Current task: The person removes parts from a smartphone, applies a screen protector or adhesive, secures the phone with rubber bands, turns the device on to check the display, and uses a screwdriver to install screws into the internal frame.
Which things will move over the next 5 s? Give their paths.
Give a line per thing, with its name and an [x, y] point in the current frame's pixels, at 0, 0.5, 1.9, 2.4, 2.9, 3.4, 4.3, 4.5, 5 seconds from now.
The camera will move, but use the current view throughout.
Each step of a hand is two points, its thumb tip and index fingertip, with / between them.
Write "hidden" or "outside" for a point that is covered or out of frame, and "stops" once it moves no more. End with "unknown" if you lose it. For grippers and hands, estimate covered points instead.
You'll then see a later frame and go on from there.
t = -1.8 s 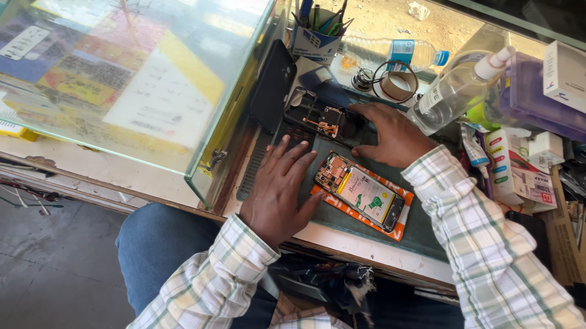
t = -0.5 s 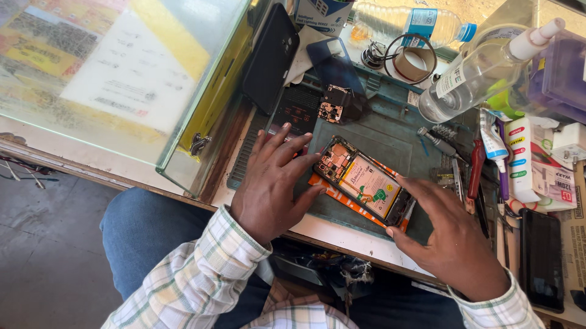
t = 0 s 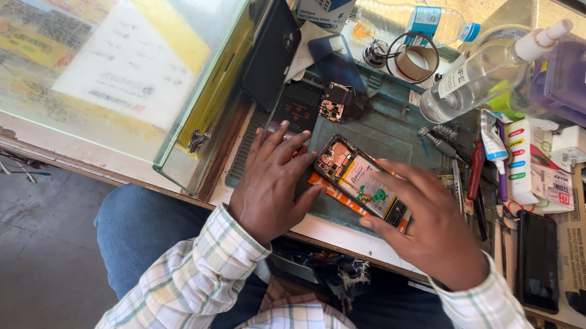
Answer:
opened smartphone with exposed battery: [362, 183] [350, 175] [345, 170] [346, 171] [347, 174] [346, 173] [354, 177] stops
right hand: [364, 222]/[377, 172] [341, 205]/[344, 172] [335, 203]/[339, 170] [336, 204]/[340, 169] [337, 206]/[339, 169] [335, 205]/[336, 169] [356, 211]/[362, 152] [359, 208]/[364, 152] [356, 210]/[361, 161]

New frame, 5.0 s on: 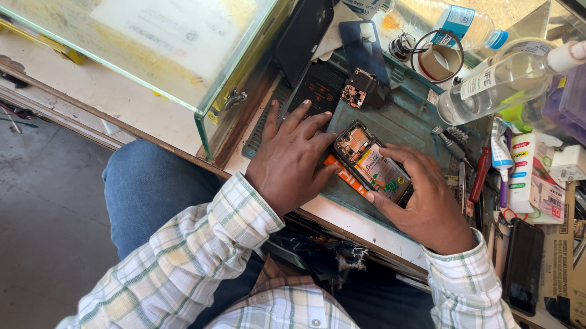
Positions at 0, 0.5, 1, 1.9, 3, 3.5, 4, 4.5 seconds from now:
left hand: [332, 170]/[333, 136] [332, 172]/[333, 134] [334, 171]/[337, 129] [344, 210]/[339, 197] [342, 223]/[343, 201] [342, 243]/[352, 189] [341, 237]/[349, 185] [342, 238]/[348, 183]
right hand: [370, 196]/[383, 149] [367, 195]/[386, 145] [368, 195]/[387, 144] [361, 194]/[358, 139] [358, 195]/[359, 154] [369, 199]/[354, 150] [364, 197]/[351, 152] [364, 195]/[350, 154]

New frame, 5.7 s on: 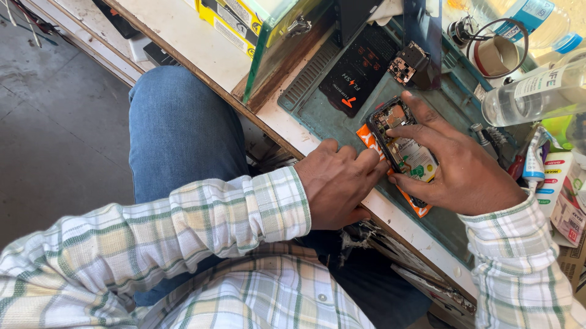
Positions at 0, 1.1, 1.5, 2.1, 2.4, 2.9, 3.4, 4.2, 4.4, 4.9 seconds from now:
opened smartphone with exposed battery: [404, 143] [405, 144] [403, 143] [403, 141] [404, 141] [404, 142] [415, 147] [414, 148] [419, 150] [427, 155]
left hand: [364, 219]/[380, 163] [362, 195]/[372, 162] [361, 194]/[371, 163] [366, 184]/[372, 163] [367, 184]/[373, 165] [356, 187]/[369, 161] [357, 219]/[395, 159] [356, 222]/[388, 171] [367, 225]/[389, 179] [387, 159]/[411, 83]
right hand: [396, 180]/[393, 137] [400, 180]/[394, 134] [397, 178]/[393, 134] [397, 179]/[393, 134] [396, 177]/[393, 134] [395, 178]/[393, 132] [407, 181]/[405, 122] [398, 186]/[404, 134] [401, 193]/[416, 125] [412, 203]/[468, 136]

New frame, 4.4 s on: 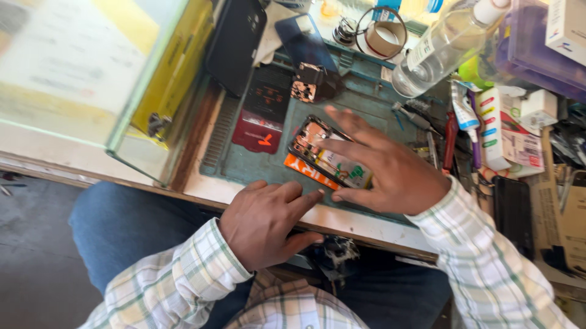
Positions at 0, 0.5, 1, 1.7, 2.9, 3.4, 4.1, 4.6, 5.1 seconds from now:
opened smartphone with exposed battery: [333, 157] [342, 159] [339, 156] [340, 157] [358, 160] [354, 161] [355, 164] [351, 166] [349, 165]
left hand: [318, 243]/[321, 193] [310, 177]/[296, 108] [311, 175]/[300, 102] [305, 177]/[300, 104] [295, 150]/[365, 133] [293, 146]/[364, 133] [327, 178]/[306, 156] [312, 177]/[296, 152] [306, 173]/[295, 152]
right hand: [338, 200]/[319, 140] [351, 204]/[368, 127] [351, 200]/[365, 132] [358, 201]/[363, 131] [370, 211]/[385, 141] [362, 214]/[381, 147] [364, 210]/[380, 138] [362, 210]/[376, 141] [361, 212]/[377, 144]

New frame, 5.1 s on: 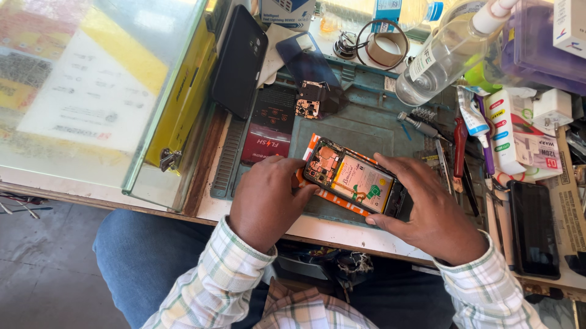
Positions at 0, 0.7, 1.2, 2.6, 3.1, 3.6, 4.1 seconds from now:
black inner phone frame with copper patches: [310, 100] [310, 101] [331, 99] [359, 173] [355, 177] stops
left hand: [313, 188]/[301, 167] [316, 175]/[304, 152] [321, 199]/[314, 126] [311, 192]/[335, 133] stops
right hand: [370, 223]/[381, 154] [313, 117]/[312, 77] [345, 94]/[351, 87] [354, 127]/[344, 126] [348, 141]/[337, 134] [347, 144]/[334, 136] [349, 124]/[344, 120]

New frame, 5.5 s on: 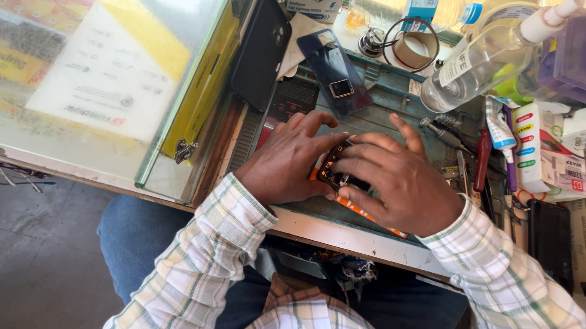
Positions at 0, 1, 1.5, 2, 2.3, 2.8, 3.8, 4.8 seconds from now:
opened smartphone with exposed battery: [366, 183] [369, 182] [369, 183] [368, 180] [380, 176] [389, 178] [372, 174] [377, 182]
black inner phone frame with copper patches: [366, 182] [368, 180] [368, 181] [367, 178] [378, 174] [387, 176] [370, 171] [375, 180]
left hand: [327, 197]/[347, 134] [336, 191]/[346, 134] [330, 187]/[348, 135] [332, 187]/[345, 129] [336, 136]/[312, 70] [310, 155]/[394, 134] [317, 158]/[378, 136] [352, 150]/[372, 141]
right hand: [343, 192]/[339, 169] [373, 218]/[386, 153] [374, 216]/[386, 155] [376, 218]/[388, 149] [384, 216]/[404, 145] [393, 224]/[404, 157] [379, 210]/[372, 175] [413, 225]/[414, 196]

